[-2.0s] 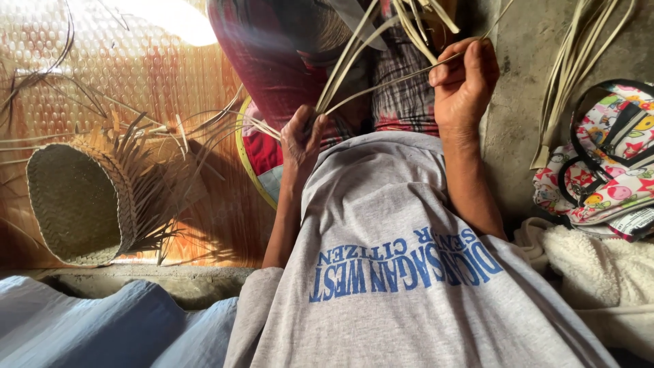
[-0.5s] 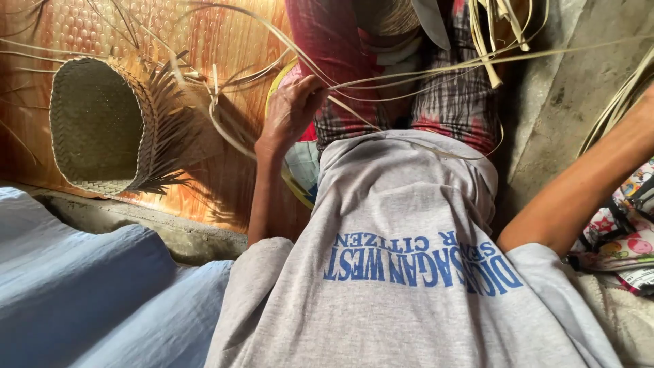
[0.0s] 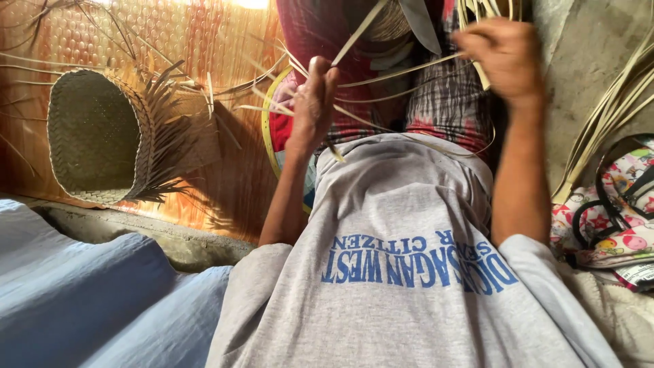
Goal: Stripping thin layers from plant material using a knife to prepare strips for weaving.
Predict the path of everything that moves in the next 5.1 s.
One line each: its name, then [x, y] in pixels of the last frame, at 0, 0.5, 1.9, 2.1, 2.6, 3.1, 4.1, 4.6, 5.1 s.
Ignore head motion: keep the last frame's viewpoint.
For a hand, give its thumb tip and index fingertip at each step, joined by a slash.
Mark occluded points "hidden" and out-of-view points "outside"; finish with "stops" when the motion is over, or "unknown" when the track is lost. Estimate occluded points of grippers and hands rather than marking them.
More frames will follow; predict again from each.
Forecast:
knife with yellow-green handle: [419, 22] hidden [464, 39] [444, 41] [423, 59] [417, 52] [421, 57] [401, 50] [389, 52]
bunch of thin pale plant strips: [342, 80] [357, 66] [381, 81] [383, 81] [369, 85] [366, 91] [371, 79] [371, 63] [369, 66]
left hand: [334, 72]/[333, 73] [354, 64]/[356, 76] [382, 98]/[383, 87] [380, 108]/[370, 104] [370, 91]/[365, 94] [387, 98]/[376, 79] [385, 92]/[382, 91] [387, 91]/[385, 85] [386, 94]/[387, 88]
right hand: [463, 36]/[461, 35] [412, 10]/outside [422, 46]/[425, 61] [421, 36]/[440, 62] [391, 75]/[403, 69] [392, 53]/[416, 73] [393, 60]/[414, 75] [378, 65]/[400, 83] [378, 56]/[393, 72]

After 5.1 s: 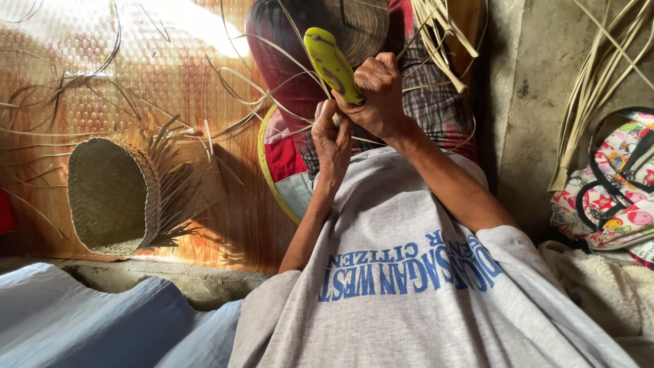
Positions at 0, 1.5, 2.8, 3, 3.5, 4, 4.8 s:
knife with yellow-green handle: [341, 80] [374, 49] [395, 48] [440, 35] [398, 72] [359, 93] [388, 63]
bunch of thin pale plant strips: [327, 94] [348, 80] [339, 103] [349, 99] [350, 100] [331, 112] [342, 105]
left hand: [348, 116]/[348, 110] [345, 95]/[334, 68] [288, 163]/[290, 168] [258, 177]/[253, 181] [344, 116]/[342, 125] [345, 133]/[350, 116] [359, 170]/[356, 176]
right hand: [333, 84]/[349, 96] [354, 57]/[376, 68] [377, 46]/[401, 66] [417, 36]/[447, 33] [365, 98]/[386, 87] [332, 117]/[353, 122] [356, 70]/[377, 93]

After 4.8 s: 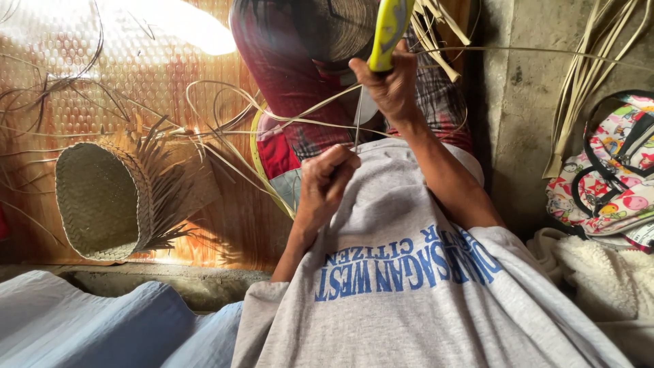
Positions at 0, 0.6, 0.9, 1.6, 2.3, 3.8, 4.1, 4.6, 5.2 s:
knife with yellow-green handle: [383, 53] [414, 33] [378, 57] [340, 74] [337, 80] [358, 82] [364, 80] [376, 67] [429, 29]
bunch of thin pale plant strips: [337, 97] [344, 86] [335, 98] [325, 102] [318, 106] [313, 109] [316, 107] [326, 102] [344, 91]
left hand: [356, 163]/[353, 169] [219, 150]/[219, 150] [299, 114]/[273, 89] [328, 116]/[327, 105] [338, 118]/[333, 123] [337, 121]/[335, 115] [345, 126]/[344, 123] [354, 147]/[351, 154] [224, 177]/[228, 180]
right hand: [351, 61]/[372, 84] [387, 38]/[424, 24] [351, 63]/[382, 79] [334, 86]/[357, 98] [329, 91]/[348, 99] [324, 103]/[337, 101] [332, 99]/[347, 105] [349, 73]/[359, 95] [405, 22]/[432, 16]

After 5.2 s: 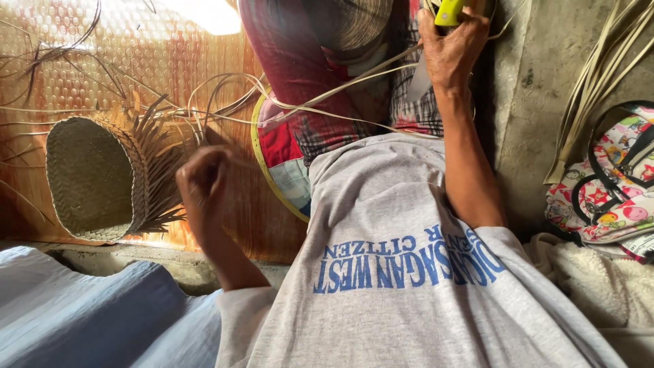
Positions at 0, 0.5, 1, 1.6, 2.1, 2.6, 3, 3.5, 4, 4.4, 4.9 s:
knife with yellow-green handle: [445, 22] [369, 51] [367, 53] [424, 32] [357, 95] [362, 66] [403, 35] [366, 55] [344, 65] [371, 46] [396, 41]
bunch of thin pale plant strips: [353, 82] [346, 85] [337, 88] [343, 84] [315, 94] [336, 87] [346, 82] [335, 88] stops
left hand: [225, 164]/[230, 167] [359, 97]/[352, 79] [348, 138]/[343, 149] [291, 169]/[285, 181] [331, 128]/[322, 143] [336, 156]/[333, 161] [260, 199]/[260, 203] [333, 100]/[325, 74] [345, 110]/[344, 117] [342, 152]/[343, 160] [307, 148]/[308, 156]
right hand: [420, 14]/[448, 10] [346, 64]/[372, 72] [356, 57]/[372, 82] [398, 26]/[415, 46] [327, 112]/[328, 101] [343, 72]/[360, 90] [379, 31]/[396, 57] [353, 60]/[369, 83] [341, 71]/[361, 93] [364, 47]/[380, 71] [373, 41]/[383, 57]

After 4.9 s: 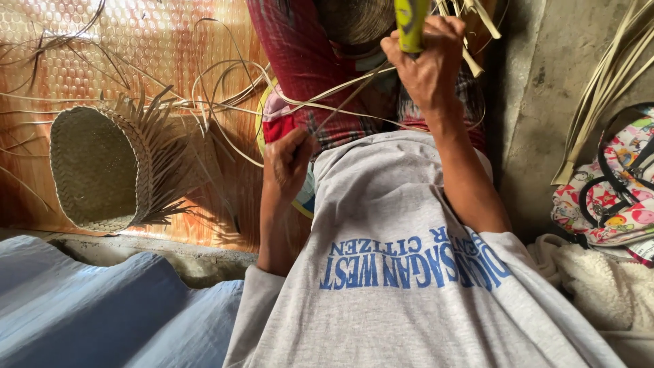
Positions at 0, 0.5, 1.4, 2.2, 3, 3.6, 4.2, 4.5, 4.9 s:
knife with yellow-green handle: [411, 36] [345, 77] [402, 39] [368, 54] [453, 33] [354, 82] [424, 29] [454, 29] [370, 148]
bunch of thin pale plant strips: [347, 84] [326, 94] [346, 84] [341, 89] [343, 82] stops
left hand: [315, 143]/[315, 152] [343, 123]/[342, 114] [278, 113]/[274, 104] [365, 113]/[367, 115] [324, 129]/[327, 130] [357, 128]/[360, 121] [360, 200]/[363, 204] [320, 132]/[330, 145] [333, 117]/[335, 128]
right hand: [387, 35]/[397, 52] [329, 94]/[339, 95] [375, 44]/[403, 56] [363, 53]/[380, 77] [423, 34]/[443, 38] [338, 98]/[354, 105] [402, 29]/[433, 24] [433, 22]/[444, 14] [332, 115]/[328, 106]

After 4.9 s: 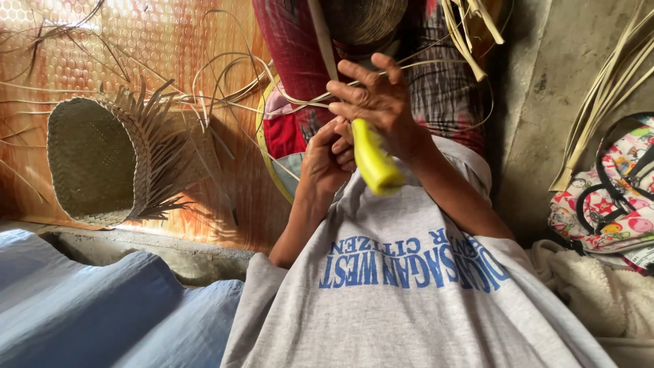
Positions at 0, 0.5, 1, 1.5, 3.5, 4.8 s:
knife with yellow-green handle: [372, 151] [357, 157] [426, 49] [486, 47] [480, 42] [581, 65]
bunch of thin pale plant strips: [319, 99] [319, 99] [319, 99] [319, 99] [353, 86] [340, 95]
left hand: [336, 119]/[337, 130] [345, 126]/[341, 133] [356, 145]/[355, 162] [291, 135]/[291, 141] [336, 96]/[327, 101] [260, 113]/[253, 118]
right hand: [334, 117]/[331, 108] [338, 118]/[348, 121] [397, 50]/[409, 74] [482, 25]/[486, 31] [447, 41]/[459, 37] [637, 25]/[605, 35]

